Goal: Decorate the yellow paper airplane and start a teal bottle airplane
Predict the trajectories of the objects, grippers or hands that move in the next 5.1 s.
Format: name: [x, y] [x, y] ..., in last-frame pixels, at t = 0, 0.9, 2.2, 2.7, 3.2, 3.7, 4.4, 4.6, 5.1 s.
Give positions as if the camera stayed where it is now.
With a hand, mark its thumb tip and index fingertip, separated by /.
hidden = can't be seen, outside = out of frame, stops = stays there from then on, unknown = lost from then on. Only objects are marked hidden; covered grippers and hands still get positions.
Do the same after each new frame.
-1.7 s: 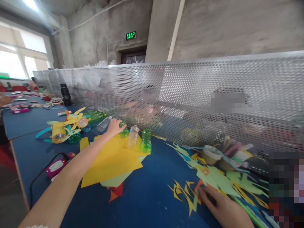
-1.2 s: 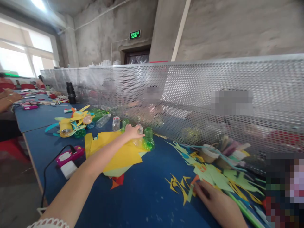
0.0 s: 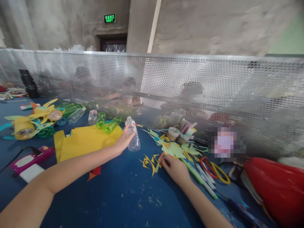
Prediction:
clear plastic bottle with red and white label: hidden [154, 142] [148, 131] stops
right hand: [162, 157]/[164, 164] [166, 152]/[166, 144] [156, 157]/[153, 152] [133, 139]/[130, 136] [125, 128]/[122, 132] [122, 131]/[121, 133] [126, 130]/[123, 132] [126, 130]/[122, 132] [124, 131]/[124, 131]

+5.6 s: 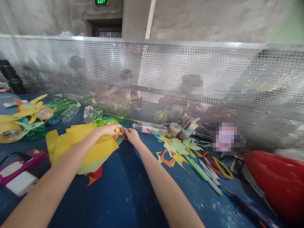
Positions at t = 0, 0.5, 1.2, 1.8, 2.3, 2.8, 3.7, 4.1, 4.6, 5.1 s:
teal paper sheet: [124, 133] [122, 135] [148, 160] [159, 167] [154, 160] [155, 157] stops
left hand: [121, 134]/[122, 132] [119, 136]/[120, 132] [125, 132]/[124, 128] [155, 209]/[162, 180] [153, 215]/[155, 186] [146, 178]/[146, 174] [137, 168]/[140, 164] [136, 168]/[143, 167] [140, 178]/[154, 182] [139, 173]/[154, 180]
right hand: [123, 128]/[123, 134] [126, 130]/[128, 136] [183, 156]/[186, 162] [175, 141]/[177, 129] [171, 201]/[169, 196] [173, 199]/[173, 191] [177, 179]/[183, 180] stops

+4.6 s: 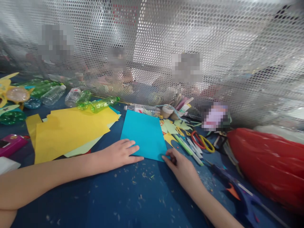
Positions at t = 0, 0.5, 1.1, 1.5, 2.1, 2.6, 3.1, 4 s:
left hand: [130, 156]/[143, 159] [128, 153]/[142, 157] [136, 167]/[145, 158] [136, 167]/[145, 158] [138, 170]/[146, 158] [138, 170]/[144, 159] [139, 168]/[143, 159] [127, 145]/[115, 153]
right hand: [164, 155]/[166, 157] [163, 155]/[167, 157] [157, 168]/[151, 158] [156, 169]/[147, 158] [161, 164]/[157, 164] [169, 160]/[174, 171] [160, 168]/[153, 161] [161, 167]/[154, 161]

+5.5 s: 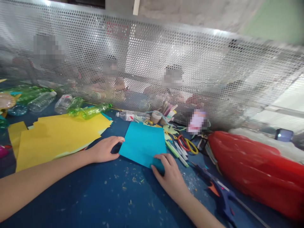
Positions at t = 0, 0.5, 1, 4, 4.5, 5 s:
teal paper sheet: [144, 145] [136, 160] [149, 145] [114, 118] [108, 115] [107, 114]
scissors with red and yellow handles: [186, 144] [186, 144] [186, 144] [186, 138] [158, 148] [151, 153]
left hand: [118, 153]/[125, 142] [119, 142]/[117, 122] [113, 130]/[112, 124] [129, 133]/[131, 132] [126, 128]/[128, 127] [128, 127]/[133, 131]
right hand: [154, 164]/[153, 158] [164, 185]/[164, 191] [177, 155]/[175, 152] [174, 137]/[181, 141] [155, 135]/[150, 150] [145, 147]/[145, 160]

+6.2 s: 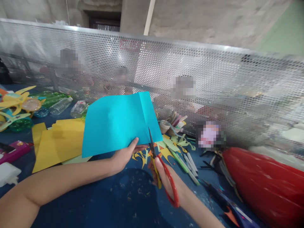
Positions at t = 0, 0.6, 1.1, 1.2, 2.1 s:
right hand: [153, 157]/[148, 169] [153, 156]/[150, 169] [153, 157]/[153, 171] [152, 157]/[155, 172] [156, 156]/[150, 175]

